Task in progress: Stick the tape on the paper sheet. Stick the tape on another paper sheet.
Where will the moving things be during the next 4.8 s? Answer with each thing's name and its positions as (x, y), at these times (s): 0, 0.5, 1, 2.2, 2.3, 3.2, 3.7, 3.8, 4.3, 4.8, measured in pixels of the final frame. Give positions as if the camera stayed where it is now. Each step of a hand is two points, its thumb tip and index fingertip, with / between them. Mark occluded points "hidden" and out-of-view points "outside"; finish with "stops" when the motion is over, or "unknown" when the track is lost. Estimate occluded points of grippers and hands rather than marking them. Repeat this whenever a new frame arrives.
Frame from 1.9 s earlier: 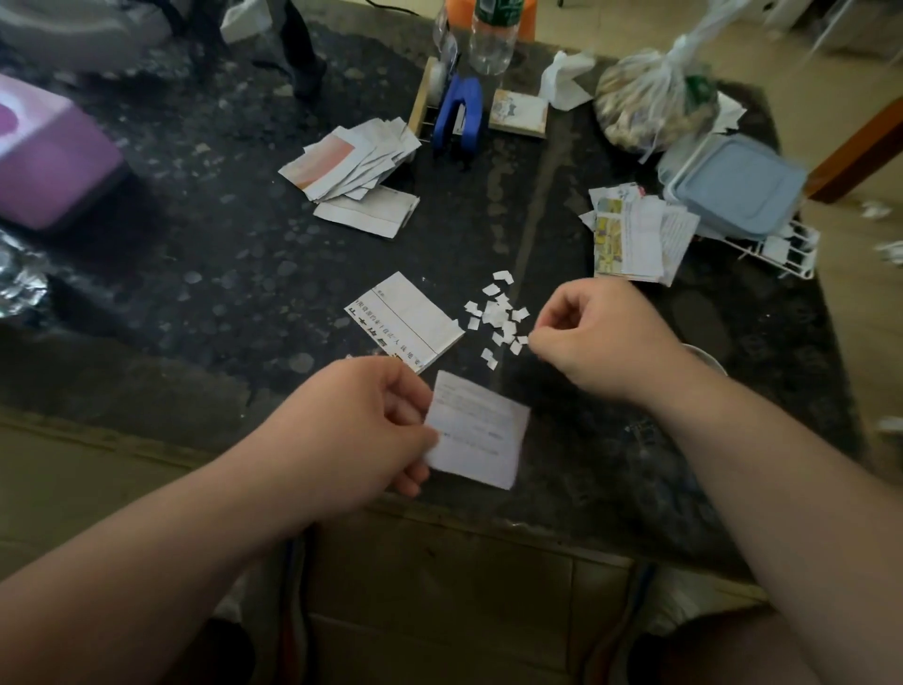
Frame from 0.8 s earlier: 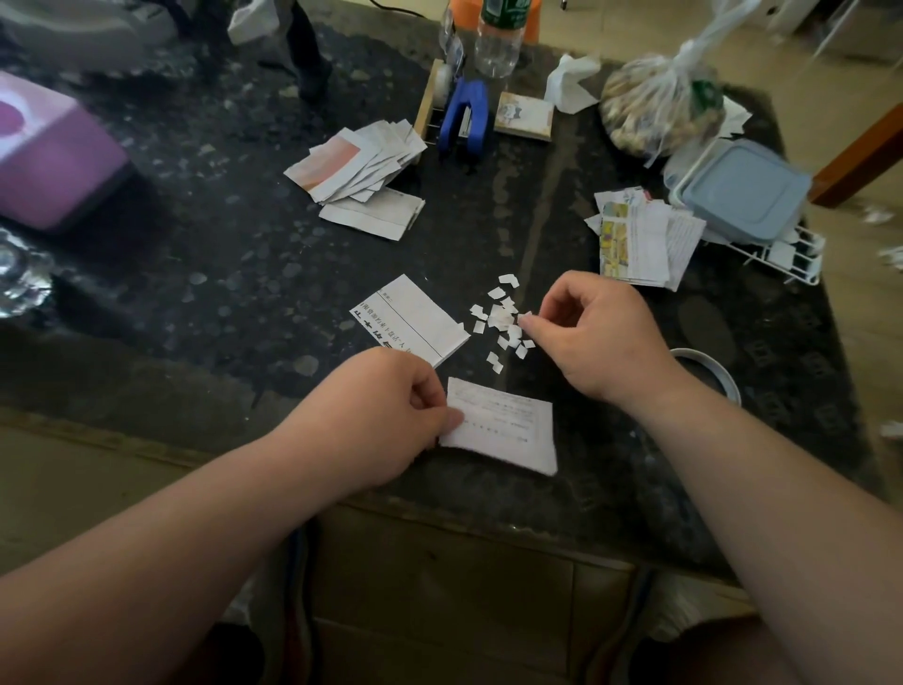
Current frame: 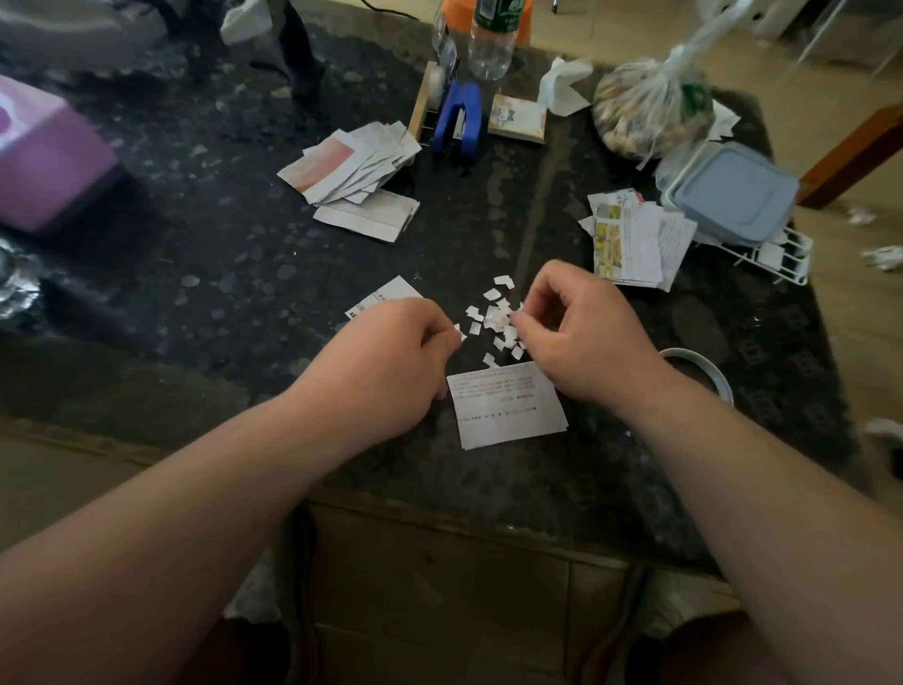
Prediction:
white tape roll: (691, 381) (691, 381) (691, 381) (691, 381) (691, 381) (691, 381) (691, 381) (691, 381) (748, 388) outside
small white tape backing scrap: (519, 306) hidden hidden hidden hidden hidden (564, 344) stops
left hand: (462, 327)/(461, 352) (483, 290)/(485, 299) (467, 330)/(461, 312) (458, 305)/(443, 326) (461, 299)/(443, 324) (478, 274)/(461, 302) (483, 290)/(446, 318) (491, 281)/(487, 304) (619, 324)/(607, 324) (717, 357)/(708, 300)
right hand: (513, 311)/(528, 315) (510, 301)/(514, 283) (515, 306)/(505, 277) (490, 321)/(489, 223) (515, 275)/(505, 255) (507, 342)/(496, 243) (582, 299)/(576, 281) (623, 325)/(623, 302) (672, 388)/(677, 398) (707, 416)/(698, 405)

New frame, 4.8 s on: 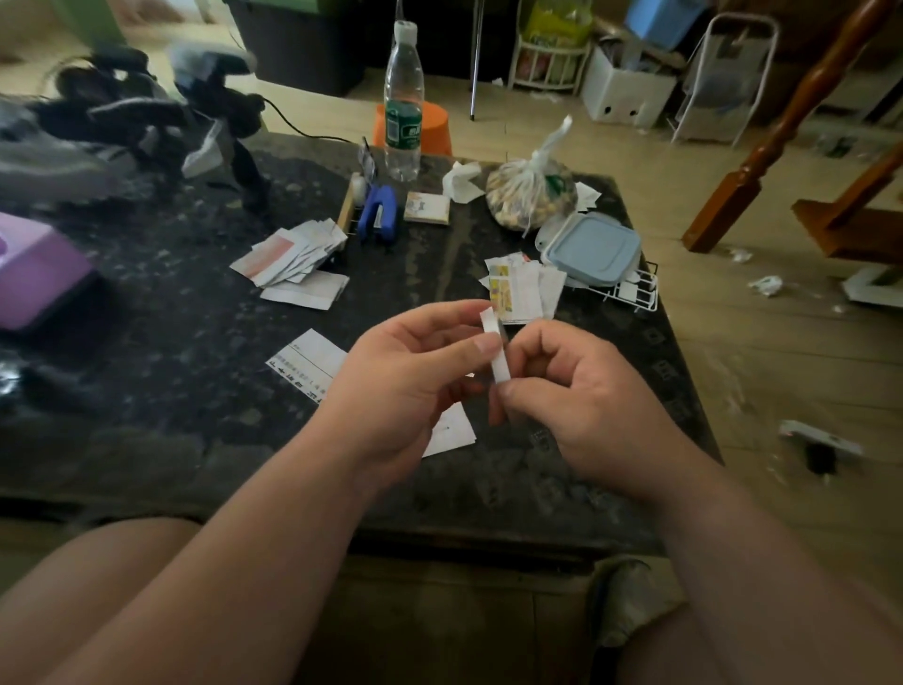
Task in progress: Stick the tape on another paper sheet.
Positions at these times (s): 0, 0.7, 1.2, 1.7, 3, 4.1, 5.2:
white tape roll: (501, 367) (478, 333) (511, 317) (487, 323) (531, 360) hidden (516, 348)
small piece of double-sided tape: hidden hidden (498, 288) hidden (453, 310) (486, 309) (500, 301)
left hand: (496, 348)/(500, 317) (471, 320)/(489, 288) (493, 296)/(511, 288) (481, 288)/(494, 298) (458, 318)/(465, 321) (402, 263)/(505, 318) (401, 261)/(508, 322)
right hand: (498, 386)/(499, 382) (489, 299)/(465, 316) (502, 302)/(478, 315) (476, 298)/(463, 312) (520, 362)/(517, 292) (485, 313)/(475, 305) (488, 312)/(491, 310)

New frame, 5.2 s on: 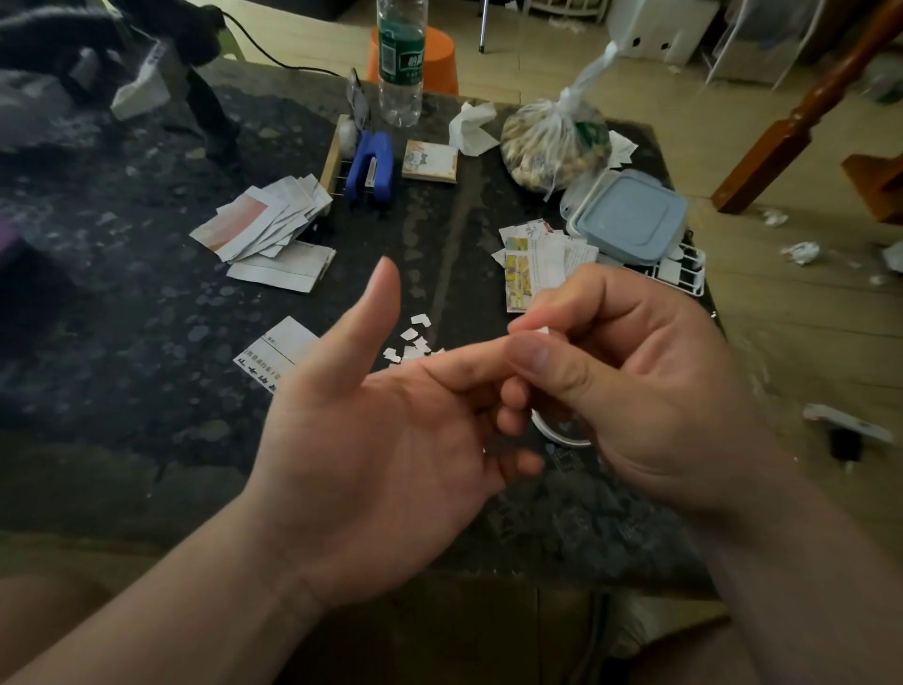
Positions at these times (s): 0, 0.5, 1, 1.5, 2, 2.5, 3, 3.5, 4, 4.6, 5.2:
small piece of double-sided tape: (540, 331) (534, 326) (528, 321) (523, 317) (541, 328) (540, 328) (537, 332) (534, 341) (515, 359) hidden hidden
left hand: (389, 268)/(549, 358) (371, 255)/(516, 343) (418, 311)/(536, 351) (477, 429)/(538, 316) (497, 421)/(539, 311) (493, 425)/(534, 315) (494, 427)/(532, 320) (506, 432)/(536, 326) (503, 379)/(524, 353) (491, 430)/(501, 412) (469, 414)/(494, 417)

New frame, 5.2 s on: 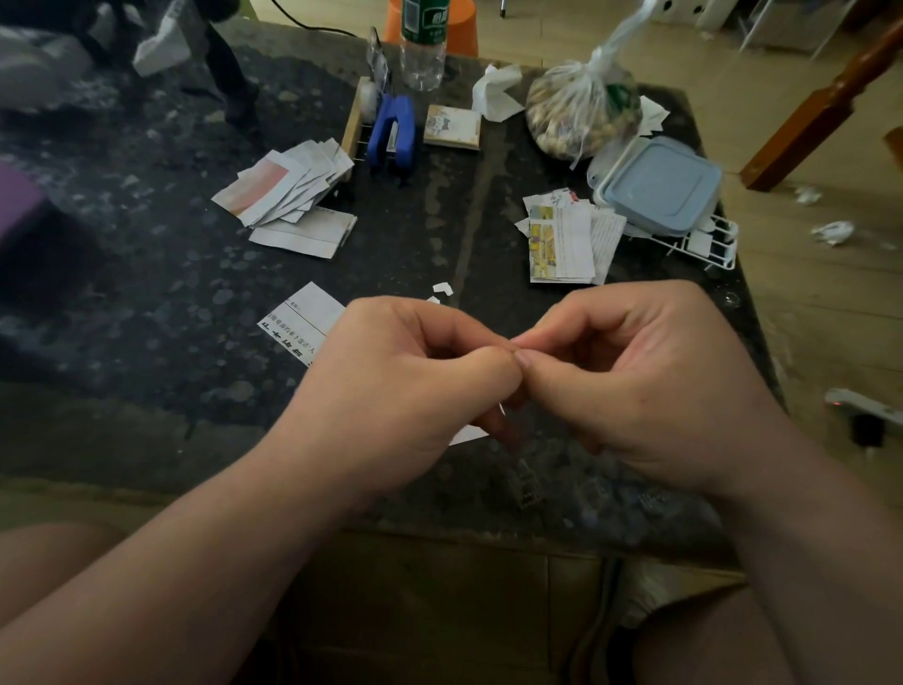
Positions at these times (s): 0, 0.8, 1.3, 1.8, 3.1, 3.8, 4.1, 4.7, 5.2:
small piece of double-sided tape: hidden (523, 313) (549, 299) (546, 296) (543, 313) (514, 337) (518, 366) (514, 354) (523, 297)
left hand: (504, 370)/(528, 374) (484, 349)/(546, 337) (470, 349)/(552, 294) (471, 342)/(552, 279) (523, 324)/(551, 292) (532, 356)/(541, 358) (536, 395)/(545, 384) (522, 379)/(540, 369) (473, 375)/(542, 310)
right hand: (501, 367)/(503, 370) (565, 288)/(547, 284) (553, 311)/(537, 330) (536, 319)/(529, 331) (548, 327)/(543, 340) (526, 349)/(501, 340) (505, 385)/(514, 383) (551, 344)/(526, 339) (531, 309)/(537, 305)

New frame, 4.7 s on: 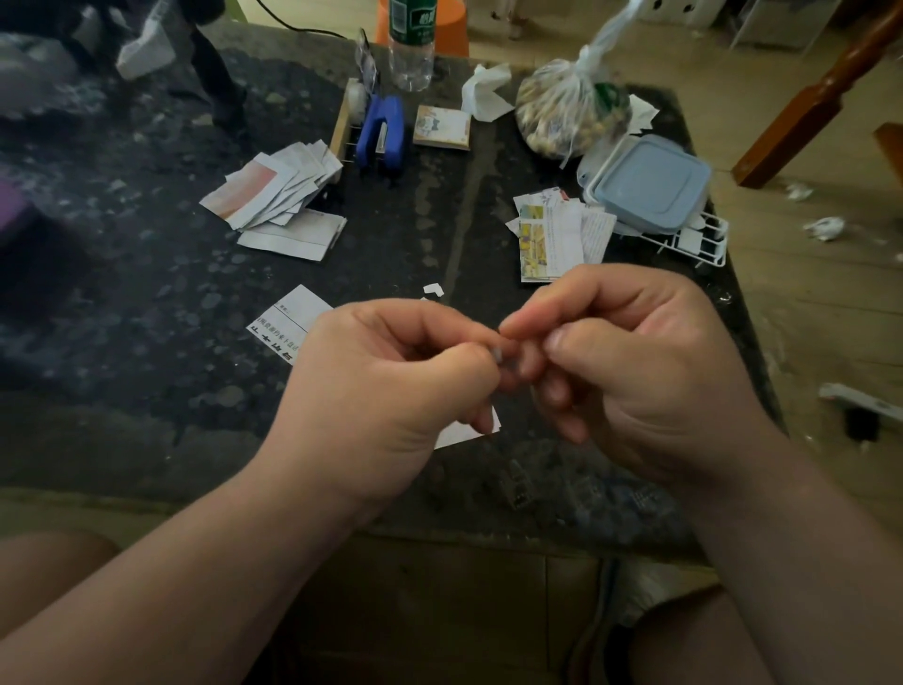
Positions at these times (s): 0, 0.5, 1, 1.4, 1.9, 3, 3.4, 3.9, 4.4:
small piece of double-sided tape: (498, 354) (508, 297) (527, 283) (533, 280) (535, 283) (533, 282) (512, 290) (540, 320) (539, 324)
left hand: (508, 379)/(524, 370) (459, 376)/(528, 310) (465, 395)/(536, 284) (474, 403)/(542, 277) (467, 415)/(552, 287) (471, 412)/(543, 277) (454, 397)/(528, 283) (446, 398)/(528, 318) (443, 396)/(528, 314)
right hand: (537, 344)/(511, 339) (516, 309)/(521, 305) (520, 297)/(526, 279) (527, 297)/(530, 283) (530, 300)/(532, 279) (531, 295)/(532, 285) (534, 314)/(535, 337) (550, 346)/(546, 352) (552, 342)/(548, 348)

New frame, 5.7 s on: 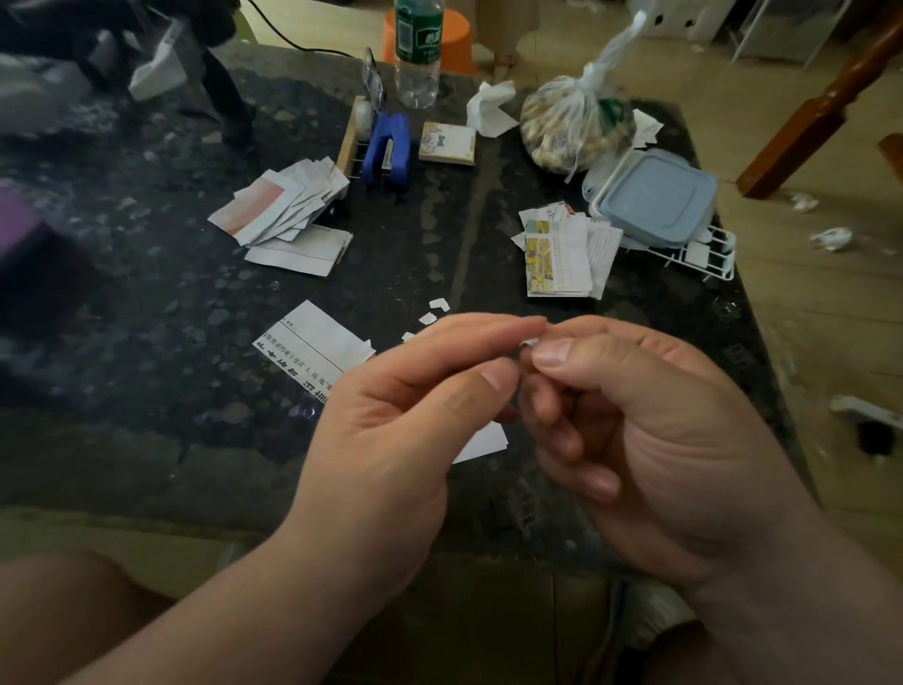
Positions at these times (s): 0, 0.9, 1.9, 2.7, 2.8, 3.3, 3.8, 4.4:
small piece of double-sided tape: (532, 342) (533, 353) (531, 344) (536, 355) (533, 358) (524, 364) (519, 352) (528, 361)
left hand: (497, 375)/(542, 331) (507, 369)/(533, 344) (504, 372)/(534, 338) (502, 376)/(538, 345) (503, 376)/(535, 343) (499, 361)/(531, 361) (496, 349)/(536, 340) (505, 357)/(528, 335)
right hand: (535, 363)/(522, 374) (535, 371)/(528, 394) (529, 364)/(521, 379) (535, 370)/(535, 387) (529, 373)/(528, 393) (512, 383)/(508, 400) (520, 368)/(494, 387) (523, 380)/(504, 401)

